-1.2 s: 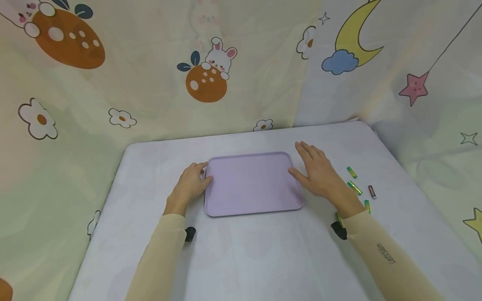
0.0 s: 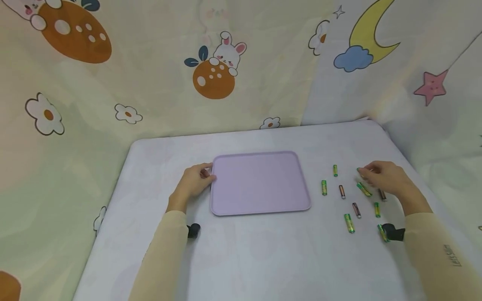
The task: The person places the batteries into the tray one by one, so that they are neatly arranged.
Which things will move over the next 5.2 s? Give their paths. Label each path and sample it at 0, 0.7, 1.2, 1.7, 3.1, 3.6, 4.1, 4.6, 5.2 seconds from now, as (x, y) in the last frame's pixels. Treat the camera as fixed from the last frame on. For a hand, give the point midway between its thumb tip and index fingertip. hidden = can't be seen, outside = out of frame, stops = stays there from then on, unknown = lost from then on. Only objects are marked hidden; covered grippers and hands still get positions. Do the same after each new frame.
green and yellow battery: (364, 190) (364, 189) (364, 188) (337, 173) (231, 195) (220, 197) (214, 200) stops
right hand: (366, 172) (366, 189) (366, 188) (336, 172) (231, 195) (219, 197) (216, 197) (225, 200) (277, 179)

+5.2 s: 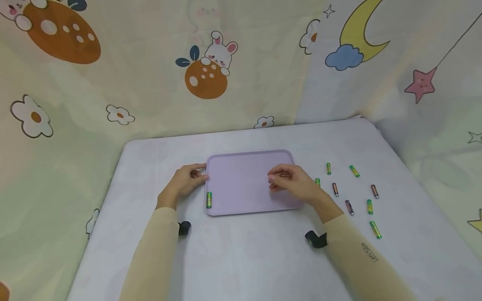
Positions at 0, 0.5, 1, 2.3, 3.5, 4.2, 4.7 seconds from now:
green and yellow battery: (318, 183) (318, 183) (318, 183) (294, 175) (221, 196) (213, 200) (213, 199)
right hand: (271, 179) (310, 175) (323, 178) (296, 171) (220, 194) (215, 196) (216, 198)

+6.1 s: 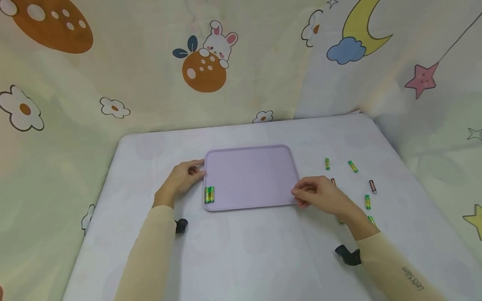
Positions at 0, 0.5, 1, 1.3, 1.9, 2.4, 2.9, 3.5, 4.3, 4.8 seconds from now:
green and yellow battery: (341, 215) (341, 215) (341, 215) (341, 216) (340, 215) (323, 202) (268, 185) (231, 189) (216, 195) (216, 195)
right hand: (296, 196) (324, 199) (339, 206) (338, 209) (341, 218) (324, 204) (269, 187) (231, 190) (223, 196) (253, 189)

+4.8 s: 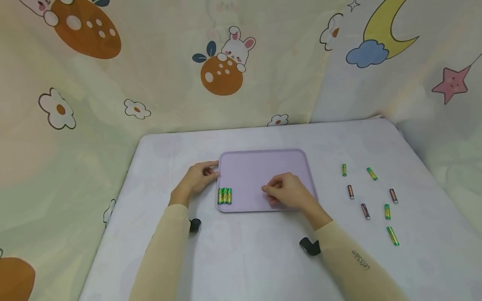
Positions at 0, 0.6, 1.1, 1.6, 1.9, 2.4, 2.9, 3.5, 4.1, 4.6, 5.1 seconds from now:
small green and yellow battery: (344, 170) (344, 170) (344, 170) (344, 170) (345, 170) (345, 169) (338, 169) (301, 172) (268, 184) (243, 194) (234, 196)
right hand: (266, 193) (303, 184) (330, 175) (351, 165) (351, 168) (348, 171) (341, 168) (304, 172) (269, 185) (244, 194) (239, 195)

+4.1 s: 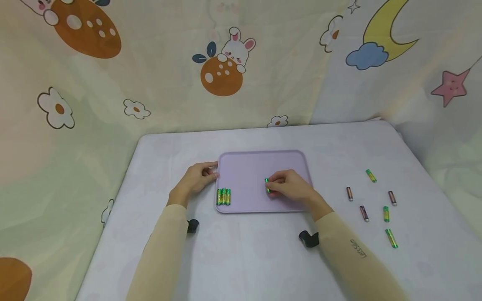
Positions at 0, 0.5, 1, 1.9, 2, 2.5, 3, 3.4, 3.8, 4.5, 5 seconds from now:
small green and yellow battery: (267, 185) (242, 195) (233, 197) stops
small green and yellow battery: (371, 176) (371, 176) (371, 176) (371, 176) (371, 176) (371, 176) (371, 176) (371, 176) (371, 176) (368, 175) (340, 169)
right hand: (268, 186) (243, 195) (238, 196) (278, 185) (285, 180) (312, 175) (342, 166) (360, 163) (376, 165) (371, 172) (341, 166)

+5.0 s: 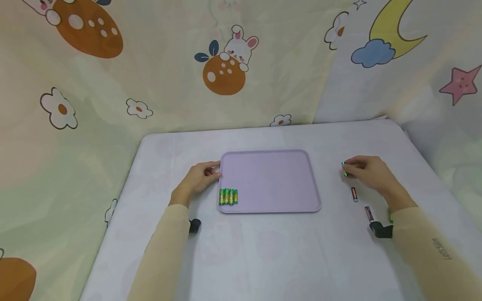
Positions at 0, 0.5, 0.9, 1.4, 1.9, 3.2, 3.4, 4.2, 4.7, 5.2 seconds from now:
small green and yellow battery: (345, 169) (298, 178) (267, 185) (246, 195) (242, 195) stops
right hand: (345, 166) (300, 177) (268, 183) (247, 193) (244, 192) (283, 193) (297, 192) (369, 196) (397, 206) (398, 214)

